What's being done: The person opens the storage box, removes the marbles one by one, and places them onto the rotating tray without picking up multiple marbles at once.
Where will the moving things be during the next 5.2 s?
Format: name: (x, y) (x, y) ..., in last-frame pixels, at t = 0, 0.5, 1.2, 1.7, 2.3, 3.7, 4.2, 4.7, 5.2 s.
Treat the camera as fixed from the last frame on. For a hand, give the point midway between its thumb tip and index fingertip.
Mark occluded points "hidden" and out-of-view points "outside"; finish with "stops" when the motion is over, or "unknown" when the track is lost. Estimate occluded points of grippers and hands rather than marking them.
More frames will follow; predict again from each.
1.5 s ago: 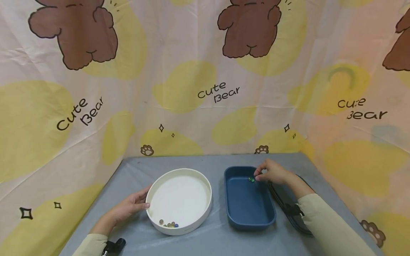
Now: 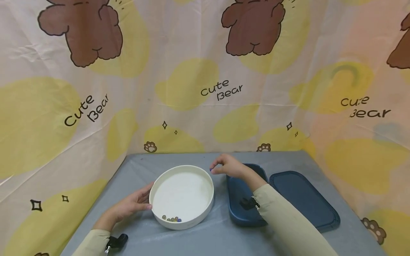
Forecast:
blue glass marble: (211, 171) (196, 172) (183, 221) stops
pale green glass marble: (255, 177) (255, 177) (255, 177) (255, 177) (255, 177) (256, 178) (255, 177) (257, 169) (246, 164)
right hand: (208, 171) (193, 173) (192, 170) (223, 157) (247, 167) (253, 180) (253, 179) (254, 170) (242, 164)

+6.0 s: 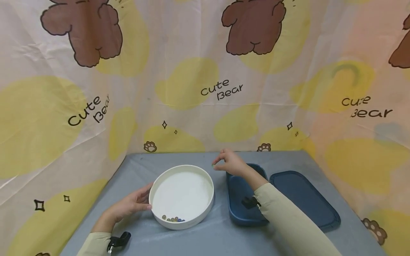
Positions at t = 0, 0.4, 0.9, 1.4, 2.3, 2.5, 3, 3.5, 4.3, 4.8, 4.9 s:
pale green glass marble: (213, 166) (204, 169) (191, 174) (164, 219) stops
yellow-green glass marble: (252, 176) (252, 176) (252, 176) (252, 176) (252, 176) (252, 176) (252, 176) (252, 175) (256, 171) (248, 164) (243, 164)
right hand: (211, 167) (200, 170) (189, 175) (199, 168) (245, 169) (246, 172) (251, 174) (251, 176) (253, 171) (246, 166) (241, 166)

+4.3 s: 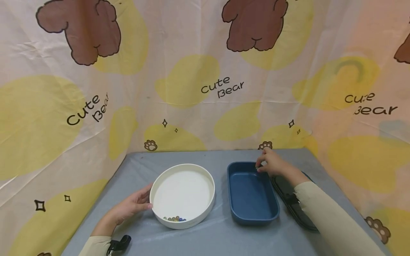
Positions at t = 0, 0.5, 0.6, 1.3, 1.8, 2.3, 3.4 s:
yellow-green glass marble: (258, 169) (249, 163) (244, 163) (208, 168) (193, 176) (187, 180) (174, 206)
right hand: (255, 170) (247, 165) (242, 165) (205, 170) (191, 178) (184, 181) (229, 165)

